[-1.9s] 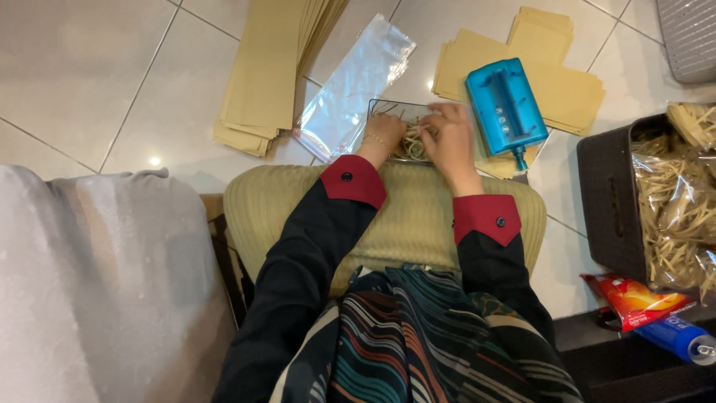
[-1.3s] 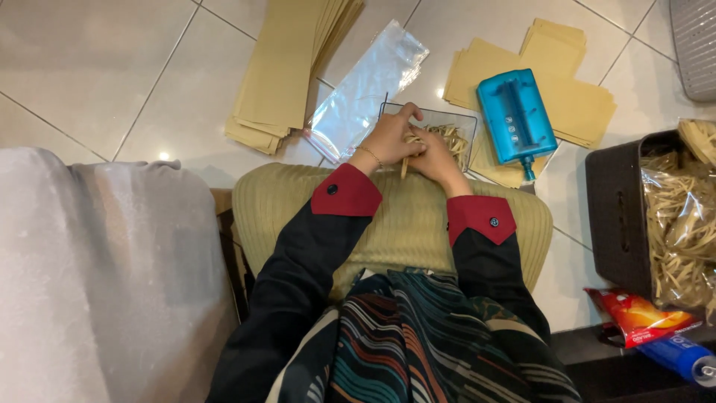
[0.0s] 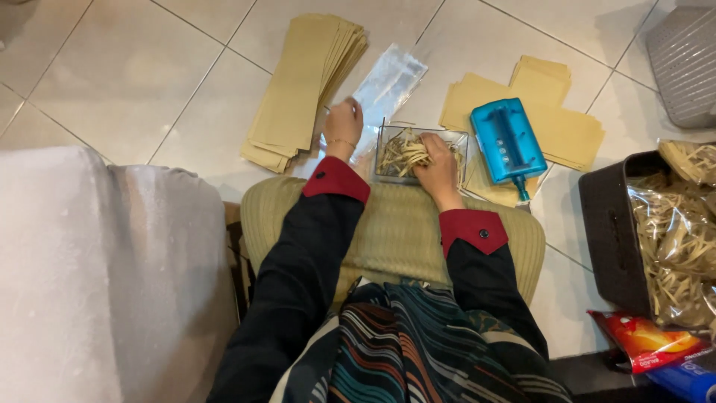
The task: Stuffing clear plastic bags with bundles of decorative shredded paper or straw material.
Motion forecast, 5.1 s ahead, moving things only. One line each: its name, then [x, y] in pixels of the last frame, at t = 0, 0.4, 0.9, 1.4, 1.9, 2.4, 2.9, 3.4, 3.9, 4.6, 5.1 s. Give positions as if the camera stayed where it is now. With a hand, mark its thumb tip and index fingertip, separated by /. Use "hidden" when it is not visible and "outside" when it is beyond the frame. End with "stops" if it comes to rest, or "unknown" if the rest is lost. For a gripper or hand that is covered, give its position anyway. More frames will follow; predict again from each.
bundle of tan shredded paper strips: [409, 153] [408, 158] [443, 153] [450, 153] [415, 168] [405, 160] [427, 147] [422, 148] [409, 157] [411, 155] [405, 157]
clear plastic bag: [375, 98] [369, 106] [404, 126] [408, 110] [355, 92] [358, 91] [367, 98] [378, 89] [386, 96] [385, 99] [397, 97]
left hand: [357, 108]/[358, 110] [382, 130]/[383, 129] [435, 150]/[420, 131] [409, 129]/[408, 126] [388, 114]/[376, 110] [391, 117]/[385, 112] [399, 118]/[357, 98] [387, 103]/[361, 72] [399, 129]/[391, 114] [407, 123]/[363, 84] [389, 128]/[385, 121]
right hand: [413, 159]/[416, 141] [409, 166]/[414, 135] [425, 143]/[431, 129] [439, 140]/[443, 123] [404, 159]/[404, 160] [398, 155]/[395, 139] [411, 144]/[414, 126] [412, 160]/[412, 118] [410, 155]/[406, 122] [418, 161]/[410, 128] [416, 163]/[399, 124]

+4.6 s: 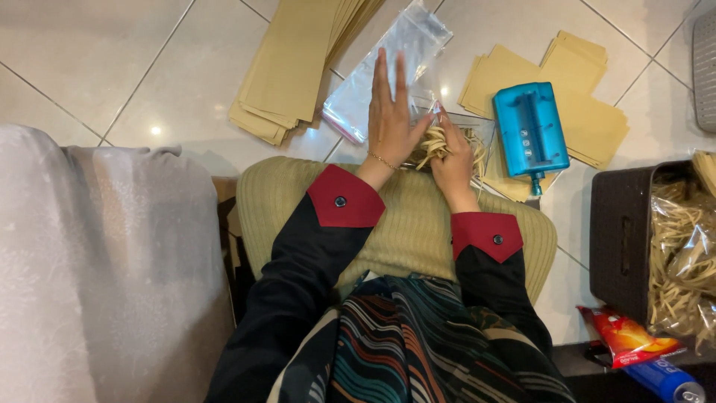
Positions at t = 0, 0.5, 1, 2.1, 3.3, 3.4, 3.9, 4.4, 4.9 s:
bundle of tan shredded paper strips: [434, 143] [429, 146] [425, 145] [443, 154] [460, 136] [462, 138] [460, 137] [462, 138] [441, 128]
clear plastic bag: [421, 78] [433, 76] [385, 50] [420, 95] [441, 87] [439, 84] [430, 68] [428, 85] [388, 82]
left hand: [438, 108]/[398, 57] [413, 109]/[409, 100] [368, 78]/[378, 68] [435, 122]/[432, 121] [447, 129]/[465, 117] [456, 136]/[469, 120] [444, 118]/[452, 99] [465, 140]/[450, 120] [445, 126]/[430, 108]
right hand: [441, 150]/[439, 112] [439, 153]/[429, 108] [434, 146]/[433, 111] [437, 136]/[438, 124] [463, 130]/[489, 105] [458, 128]/[469, 115] [476, 127]/[485, 120] [460, 127]/[483, 120] [457, 135]/[459, 126]

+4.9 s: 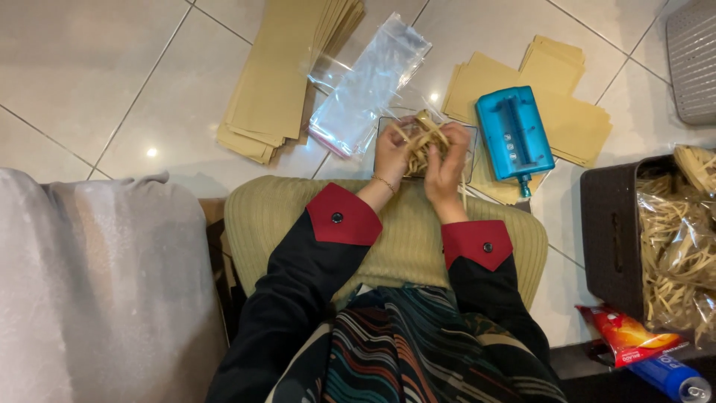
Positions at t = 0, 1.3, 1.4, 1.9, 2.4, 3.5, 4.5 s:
bundle of tan shredded paper strips: [422, 137] [413, 119] [413, 116] [429, 121] [403, 112] [383, 109] [396, 113]
clear plastic bag: [367, 96] [354, 82] [353, 82] [393, 67] [366, 70] [346, 72] [373, 90]
left hand: [426, 134]/[411, 118] [415, 120]/[396, 99] [417, 117]/[397, 95] [451, 148]/[438, 130] [406, 104]/[396, 99] [405, 95]/[366, 91] [431, 126]/[409, 113]
right hand: [437, 143]/[439, 134] [408, 147]/[450, 125] [410, 146]/[424, 133] [439, 134]/[490, 128] [396, 157]/[445, 115] [412, 150]/[444, 128] [425, 127]/[459, 105]

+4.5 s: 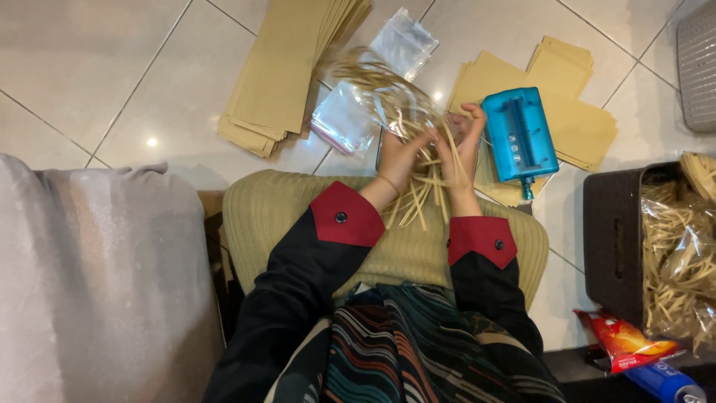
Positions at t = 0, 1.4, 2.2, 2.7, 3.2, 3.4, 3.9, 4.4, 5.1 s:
bundle of tan shredded paper strips: [403, 112] [420, 104] [380, 99] [412, 96] [419, 90] [415, 88] [423, 79] [442, 82] [405, 110]
clear plastic bag: [380, 87] [408, 87] [361, 87] [395, 78] [407, 72] [407, 75] [418, 71] [441, 80] [402, 105]
left hand: [439, 126]/[416, 113] [459, 152]/[445, 126] [417, 106]/[396, 96] [458, 152]/[444, 116] [460, 151]/[448, 122] [461, 153]/[453, 123] [454, 144]/[445, 124] [462, 154]/[461, 138] [319, 55]/[324, 45]
right hand: [432, 127]/[467, 106] [448, 136]/[489, 121] [419, 142]/[444, 129] [449, 138]/[453, 141] [483, 151]/[457, 118] [468, 136]/[467, 142] [485, 163]/[462, 132] [487, 134]/[466, 107] [477, 142]/[451, 135]

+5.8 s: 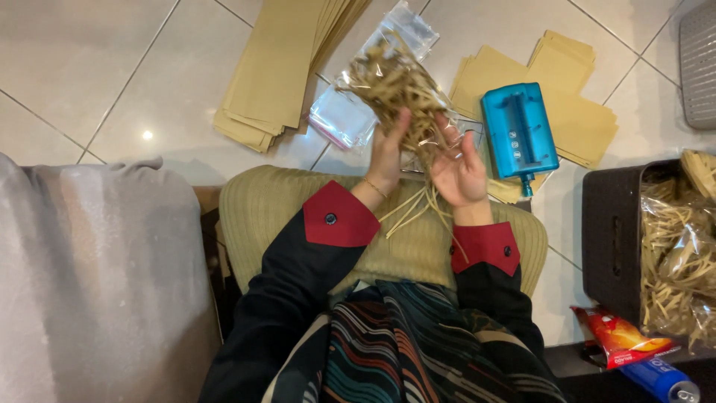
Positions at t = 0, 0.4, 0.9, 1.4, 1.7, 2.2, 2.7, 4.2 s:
bundle of tan shredded paper strips: [401, 95] [393, 83] [358, 65] [351, 65] [349, 67] [364, 71] [411, 77] [376, 69]
clear plastic bag: [399, 93] [393, 80] [356, 63] [351, 64] [349, 64] [361, 68] [411, 77] [374, 64]
left hand: [415, 96]/[402, 96] [365, 76]/[375, 67] [396, 95]/[376, 82] [393, 93]/[371, 81] [388, 97]/[364, 82] [410, 104]/[379, 81] [450, 139]/[432, 106] [396, 91]/[388, 79]
right hand: [473, 130]/[439, 108] [474, 125]/[442, 107] [475, 151]/[464, 120] [387, 175]/[389, 166] [437, 145]/[448, 127] [439, 155]/[437, 126] [482, 136]/[451, 96] [441, 156]/[429, 128]

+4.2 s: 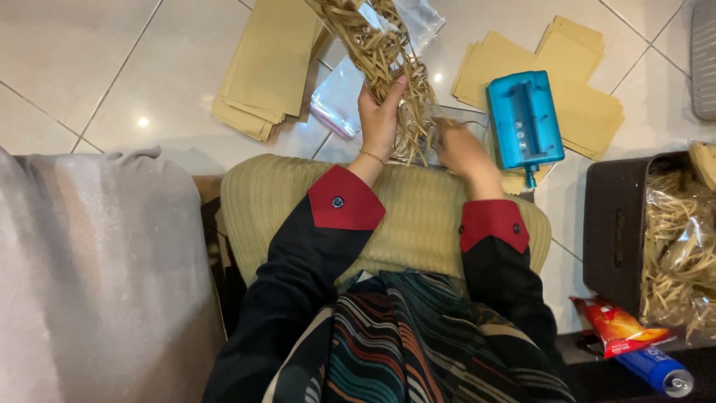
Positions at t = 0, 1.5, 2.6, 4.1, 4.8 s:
bundle of tan shredded paper strips: [381, 56] [358, 64] [417, 54] [406, 82] [391, 76]
clear plastic bag: [379, 50] [356, 63] [418, 58] [406, 82] [391, 76]
left hand: [402, 79]/[393, 67] [392, 74]/[373, 83] [455, 113]/[455, 114] [415, 93]/[408, 74] [405, 92]/[403, 74]
right hand: [445, 147]/[433, 118] [451, 124]/[437, 115] [480, 115]/[452, 95] [449, 144]/[429, 108] [452, 131]/[440, 115]

